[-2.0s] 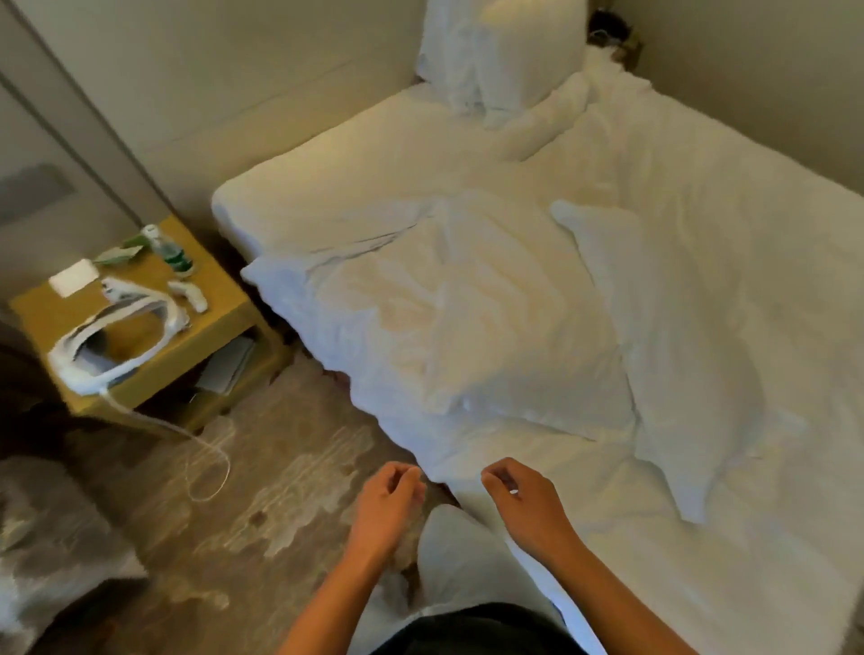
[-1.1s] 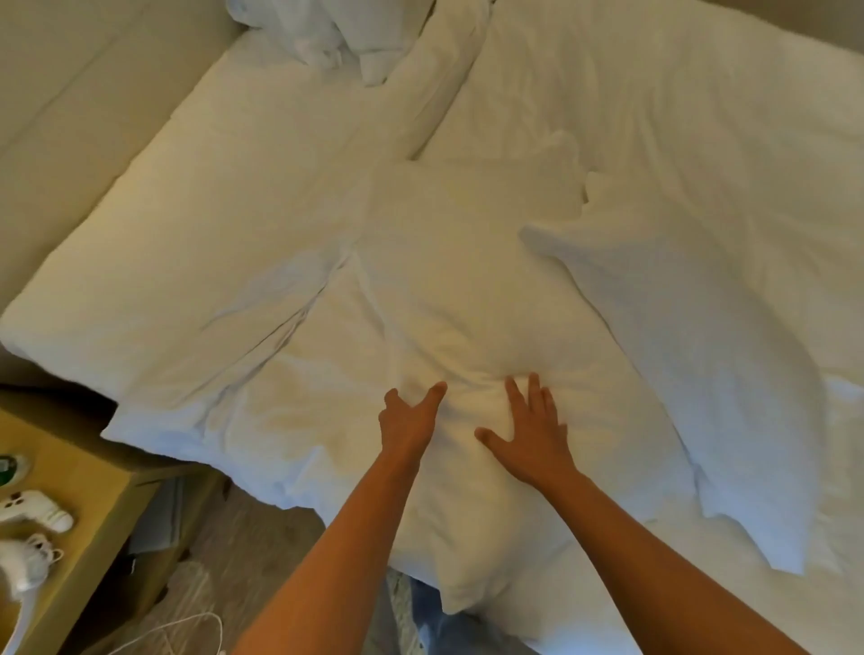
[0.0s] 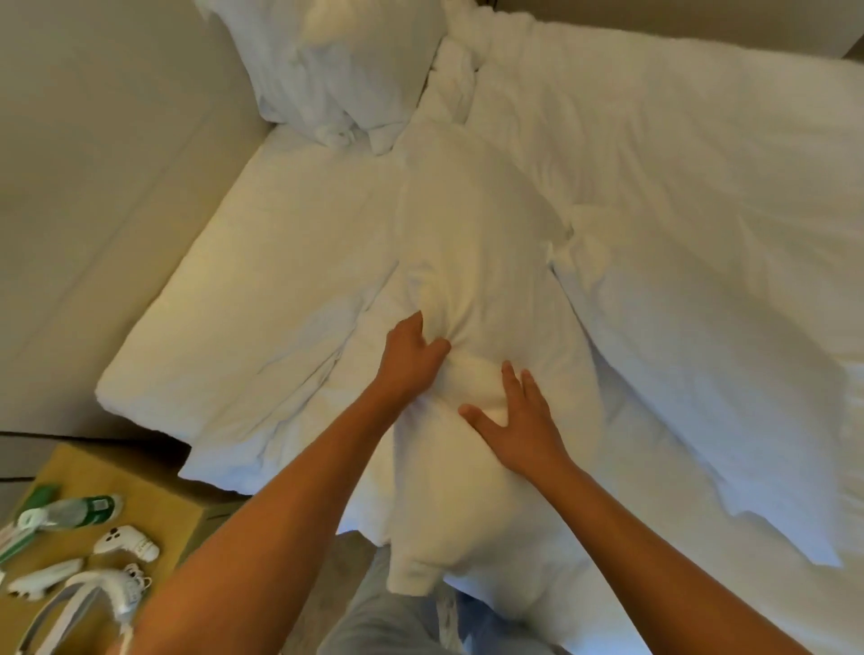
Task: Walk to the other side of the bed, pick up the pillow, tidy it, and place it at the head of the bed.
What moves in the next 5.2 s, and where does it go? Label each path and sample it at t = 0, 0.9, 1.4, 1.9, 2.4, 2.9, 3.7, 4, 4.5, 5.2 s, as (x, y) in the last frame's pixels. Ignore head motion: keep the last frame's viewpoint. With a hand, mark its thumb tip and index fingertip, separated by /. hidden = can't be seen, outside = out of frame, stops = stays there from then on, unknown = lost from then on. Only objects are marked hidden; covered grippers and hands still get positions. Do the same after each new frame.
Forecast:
large white pillow: (486, 351) (375, 395) (352, 422) (370, 436) (381, 414) (393, 422) (373, 393) (278, 317) (234, 356) (218, 305)
left hand: (445, 344)/(443, 331) (224, 427)/(233, 410) (202, 364)/(196, 355) (243, 346)/(238, 352) (247, 307)/(251, 311) (291, 333)/(271, 341) (208, 308)/(199, 327) (19, 246)/(28, 267) (45, 333)/(50, 348) (24, 229)/(37, 238)
right hand: (463, 406)/(507, 364) (308, 393)/(358, 363) (295, 395)/(347, 393) (403, 362)/(428, 365) (452, 307)/(464, 337) (431, 355)/(464, 332) (452, 304)/(444, 306) (335, 212)/(336, 223) (251, 288)/(259, 288) (229, 179)/(234, 183)

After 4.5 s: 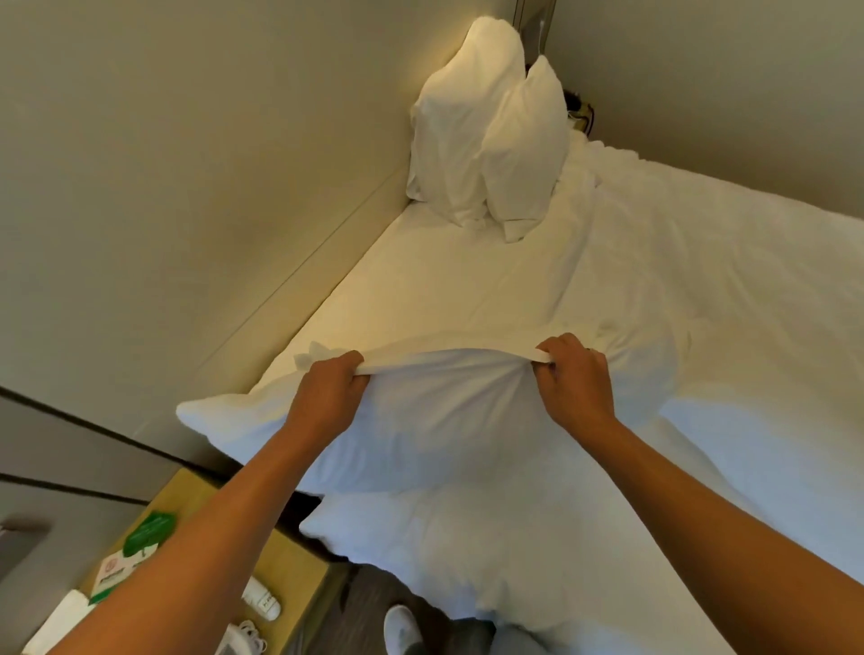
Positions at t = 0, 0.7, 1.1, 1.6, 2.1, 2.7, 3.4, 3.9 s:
large white pillow: (445, 412) (448, 341) (443, 325) (423, 307) (370, 224) (392, 242) (337, 201) (333, 216)
left hand: (360, 370)/(357, 384) (353, 276)/(355, 283) (353, 256)/(353, 264) (319, 238)/(322, 240) (255, 182)/(260, 189) (310, 213)/(314, 219) (268, 181)/(262, 175) (326, 244)/(311, 223)
right hand: (543, 358)/(543, 359) (521, 261)/(522, 264) (520, 242)/(536, 257) (524, 206)/(517, 217) (470, 120)/(466, 134) (462, 144)/(461, 153) (365, 126)/(365, 113) (359, 239)/(365, 220)

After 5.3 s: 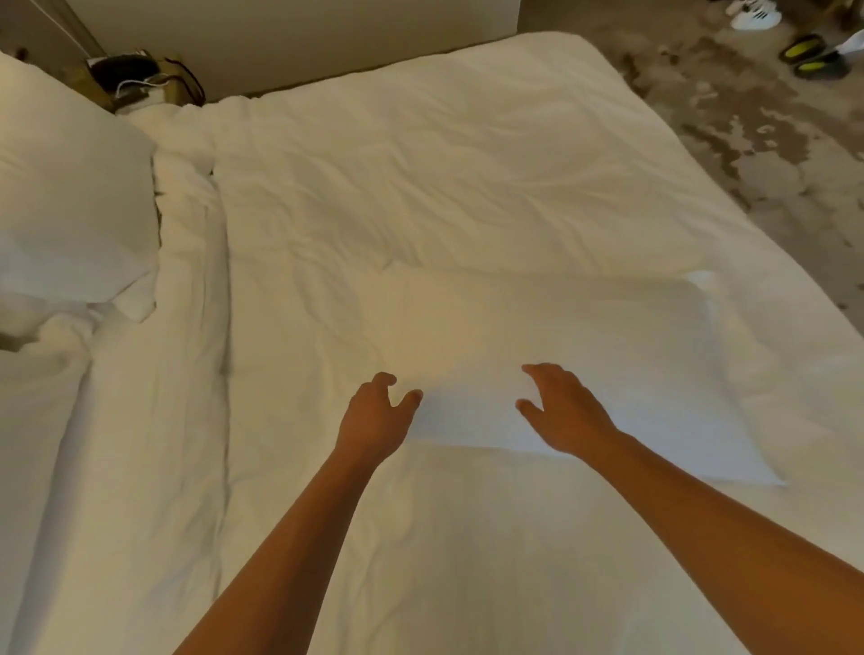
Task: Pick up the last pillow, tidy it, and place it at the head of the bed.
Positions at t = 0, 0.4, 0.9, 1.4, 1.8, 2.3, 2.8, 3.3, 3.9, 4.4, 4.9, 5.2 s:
smaller white pillow: (560, 365) (561, 361) (559, 377) (588, 417) (486, 595) outside outside outside outside outside outside outside
left hand: (416, 388)/(393, 379) (463, 367)/(406, 346) (448, 405)/(394, 379) (505, 397)/(473, 324) (396, 587)/(357, 479) outside outside outside outside outside outside outside
right hand: (520, 398)/(527, 364) (534, 293)/(545, 278) (522, 304)/(550, 310) (544, 374)/(577, 387) (442, 532)/(504, 517) outside (170, 620)/(201, 593) (184, 558)/(209, 539) (210, 512)/(235, 516) outside outside outside

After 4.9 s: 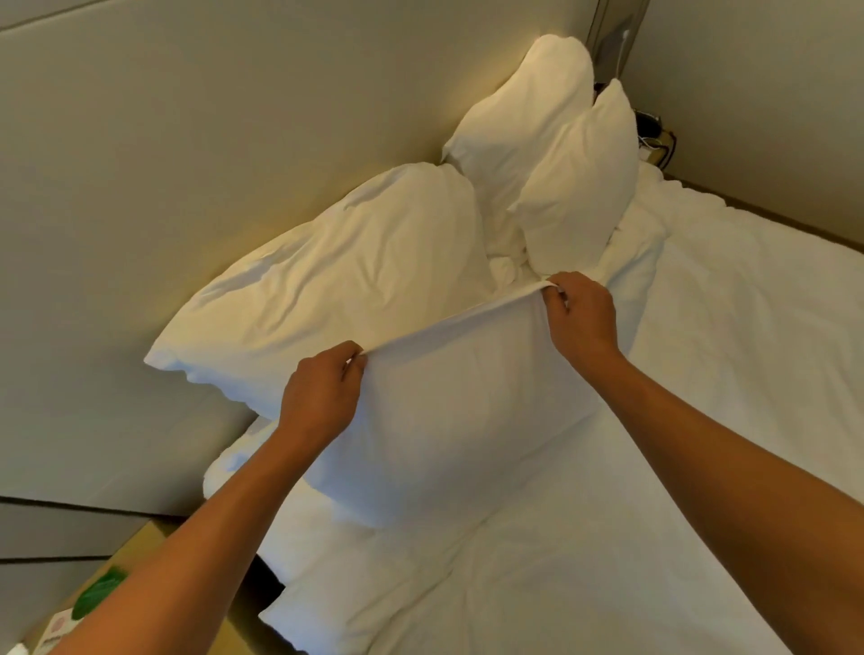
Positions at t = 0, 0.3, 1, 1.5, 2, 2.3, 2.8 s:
smaller white pillow: (452, 398) (430, 355) (429, 373) (429, 359) (412, 341) (398, 322) (405, 342)
left hand: (358, 353)/(360, 373) (339, 327)/(343, 348) (352, 350)/(357, 362) (440, 412)/(437, 369) (410, 391)/(417, 342) (401, 368)/(401, 318) (389, 392)/(387, 342)
right hand: (554, 282)/(549, 288) (510, 245)/(509, 251) (488, 277)/(491, 282) (480, 381)/(506, 371) (444, 340)/(486, 333) (427, 315)/(470, 307) (434, 354)/(465, 337)

